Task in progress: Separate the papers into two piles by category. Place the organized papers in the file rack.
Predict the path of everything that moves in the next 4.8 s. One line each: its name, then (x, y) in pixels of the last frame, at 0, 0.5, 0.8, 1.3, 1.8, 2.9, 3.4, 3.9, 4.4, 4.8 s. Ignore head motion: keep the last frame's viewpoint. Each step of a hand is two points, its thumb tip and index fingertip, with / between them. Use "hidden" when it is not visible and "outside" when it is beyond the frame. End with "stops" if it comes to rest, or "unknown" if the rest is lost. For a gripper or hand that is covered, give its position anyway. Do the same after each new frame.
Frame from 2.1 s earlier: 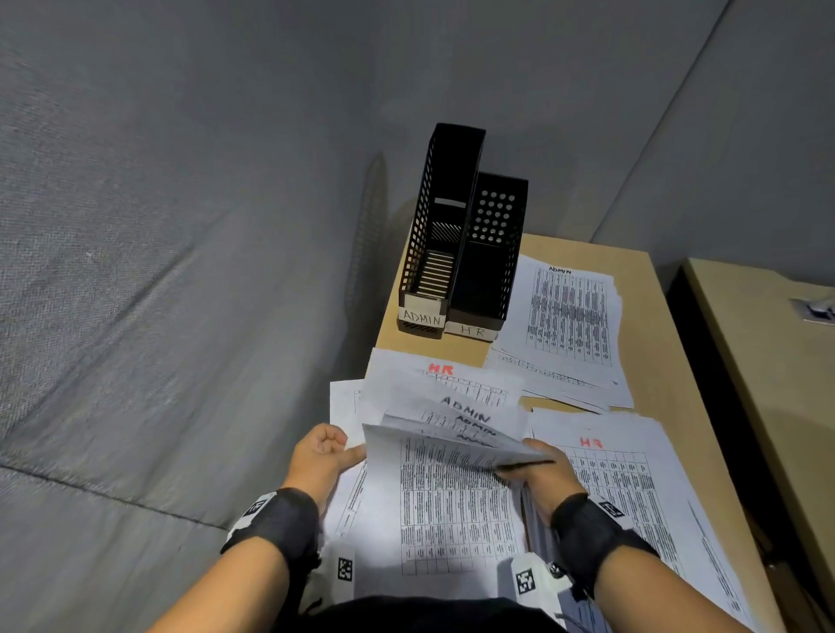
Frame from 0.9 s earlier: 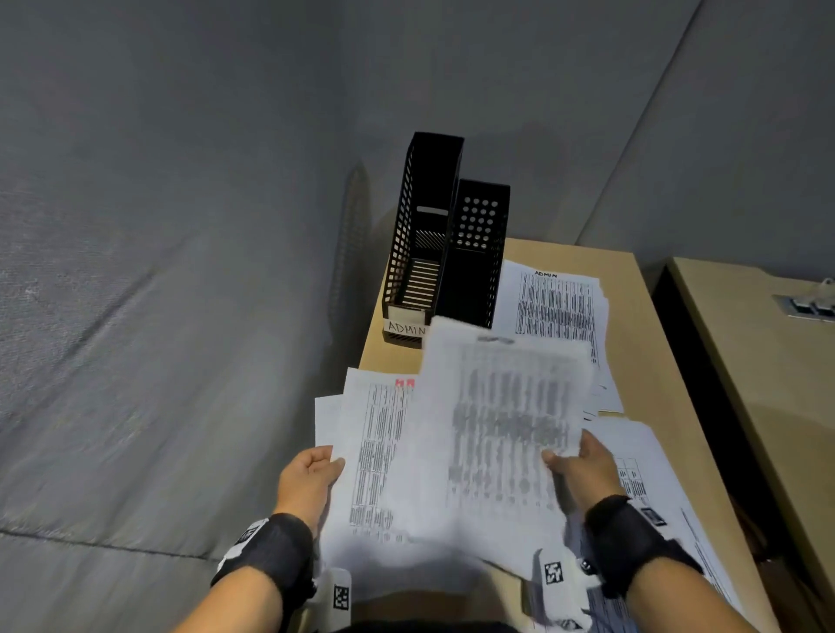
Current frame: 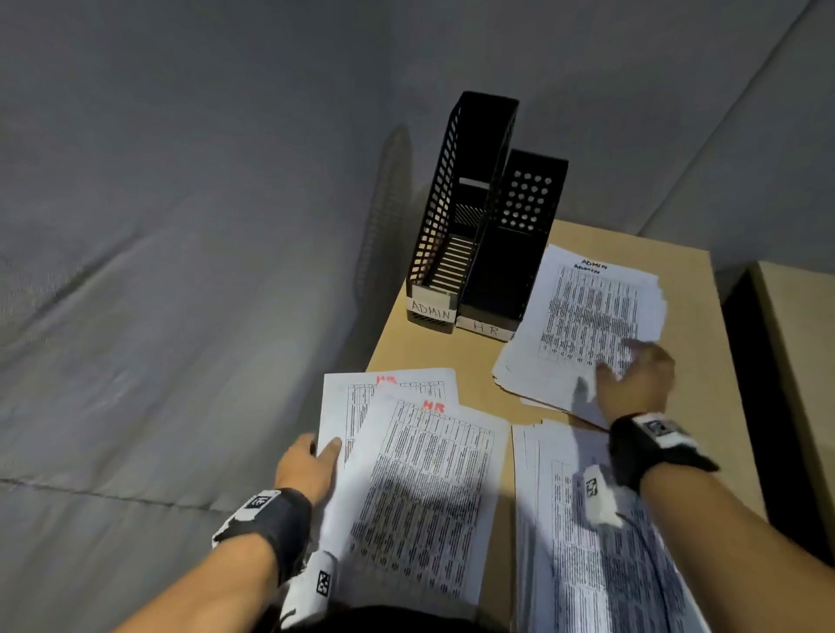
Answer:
few printed sheets marked HR: (415, 496) (415, 509) (405, 508) (408, 502) (403, 507) (407, 510) (424, 514) (428, 514) (585, 542) hidden
paper stack marked HR: (587, 548) (587, 548) (587, 548) (587, 548) (587, 548) (587, 548) (587, 548) (587, 548) (587, 548) (651, 632)
left hand: (340, 442)/(320, 437) (324, 443)/(324, 426) (348, 417)/(352, 433) (354, 443)/(355, 440) (341, 426)/(345, 432) (340, 411)/(351, 402) (356, 454)/(358, 448) (362, 488)/(369, 469) (511, 515)/(502, 510) (525, 518)/(505, 475)
right hand: (607, 361)/(627, 345) (457, 462)/(493, 422) (471, 447)/(471, 443) (497, 418)/(507, 422) (504, 460)/(509, 451) (501, 456)/(520, 460) (535, 430)/(524, 451) (510, 451)/(497, 463) (656, 502)/(672, 521) (626, 539)/(693, 568)

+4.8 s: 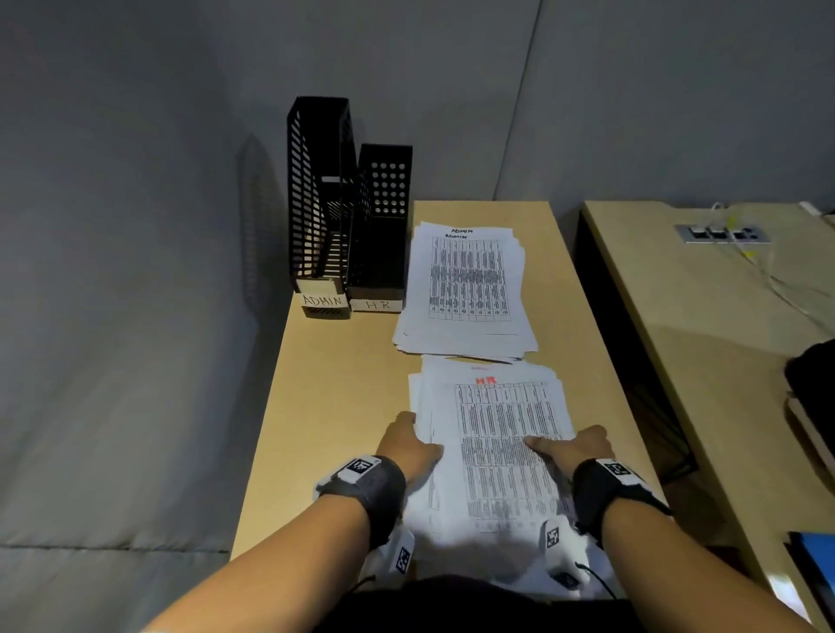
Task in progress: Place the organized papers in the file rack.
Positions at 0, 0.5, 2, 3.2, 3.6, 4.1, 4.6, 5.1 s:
paper stack marked HR: (493, 457) (426, 455) (310, 368) (339, 361) (333, 351) (330, 359) (348, 357) (350, 363)
left hand: (440, 449)/(420, 422) (378, 446)/(347, 434) (241, 306)/(254, 317) (303, 336)/(298, 310) (277, 308)/(278, 319) (253, 298)/(269, 300) (314, 349)/(305, 327) (317, 365)/(305, 336)
right hand: (523, 437)/(578, 443) (457, 436)/(491, 439) (376, 336)/(385, 282) (385, 351)/(395, 322) (386, 342)/(397, 311) (374, 334)/(385, 290) (390, 366)/(402, 333) (391, 372)/(395, 341)

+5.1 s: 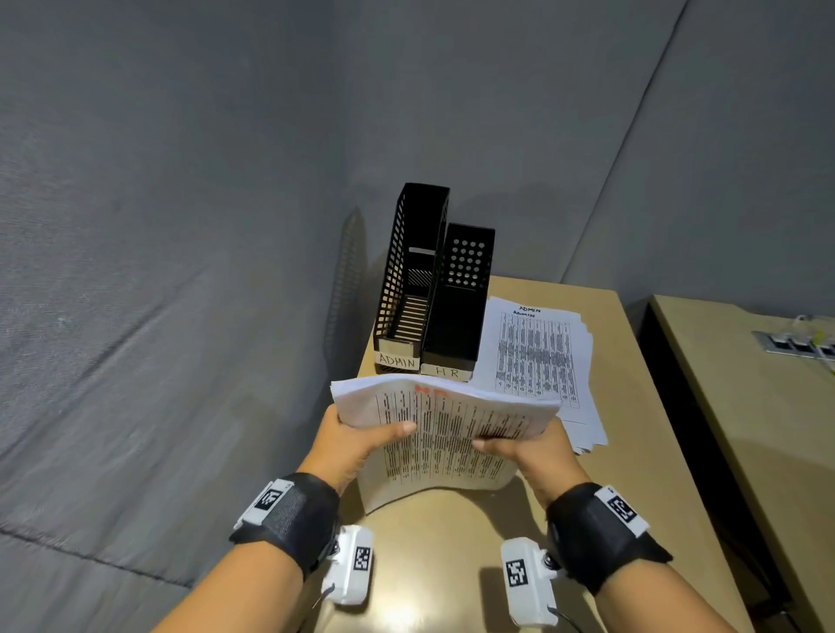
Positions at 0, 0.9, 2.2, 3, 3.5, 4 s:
paper stack marked HR: (440, 435) (501, 308) (479, 298) stops
paper stack marked ADMIN: (538, 363) (538, 363) (538, 363) (564, 369) (579, 372) (494, 406)
left hand: (410, 433)/(399, 401) (444, 307)/(438, 305) (465, 426)/(462, 404) (501, 416)/(480, 404) (509, 412)/(502, 389) (453, 383)/(433, 352)
right hand: (477, 450)/(483, 419) (545, 379)/(542, 367) (577, 381)/(594, 380) (589, 438)/(607, 429) (589, 477)/(588, 453) (532, 402)/(533, 384)

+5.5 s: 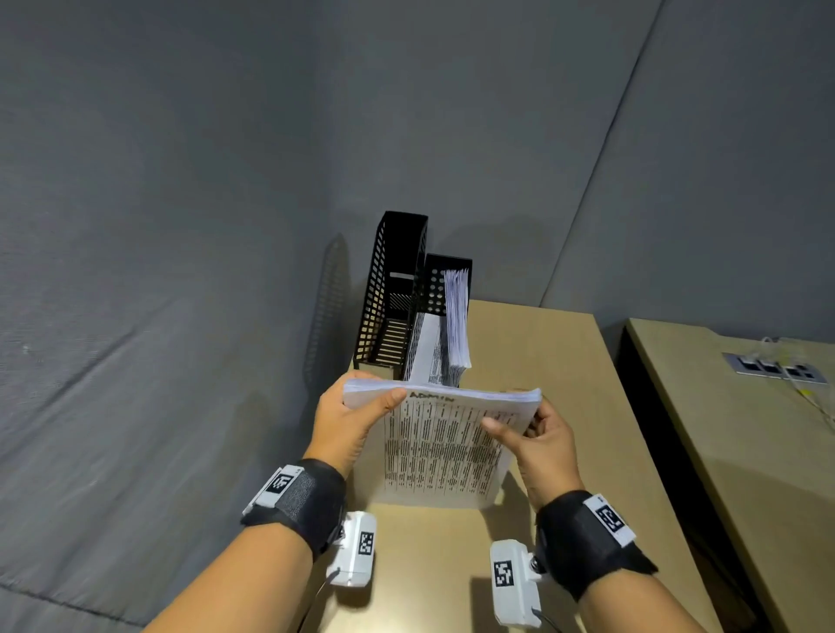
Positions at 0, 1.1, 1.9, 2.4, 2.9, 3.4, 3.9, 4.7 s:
paper stack marked ADMIN: (440, 441) (442, 437) (435, 442) (434, 423) (426, 437) (470, 345) (382, 311) (372, 328)
black file rack labeled ADMIN: (390, 296) (390, 296) (390, 296) (390, 296) (390, 296) (390, 296) (354, 351) (377, 330)
left hand: (407, 393)/(388, 389) (411, 410)/(393, 395) (400, 404)/(391, 391) (401, 405)/(393, 385) (399, 453)/(392, 425) (370, 398)/(375, 352) (355, 421)/(364, 416) (354, 412)/(356, 414)
right hand: (486, 426)/(502, 402) (490, 420)/(521, 386) (478, 428)/(492, 399) (475, 422)/(486, 408) (461, 409)/(454, 398) (522, 331)/(509, 335) (432, 301)/(427, 310) (423, 333)/(442, 315)

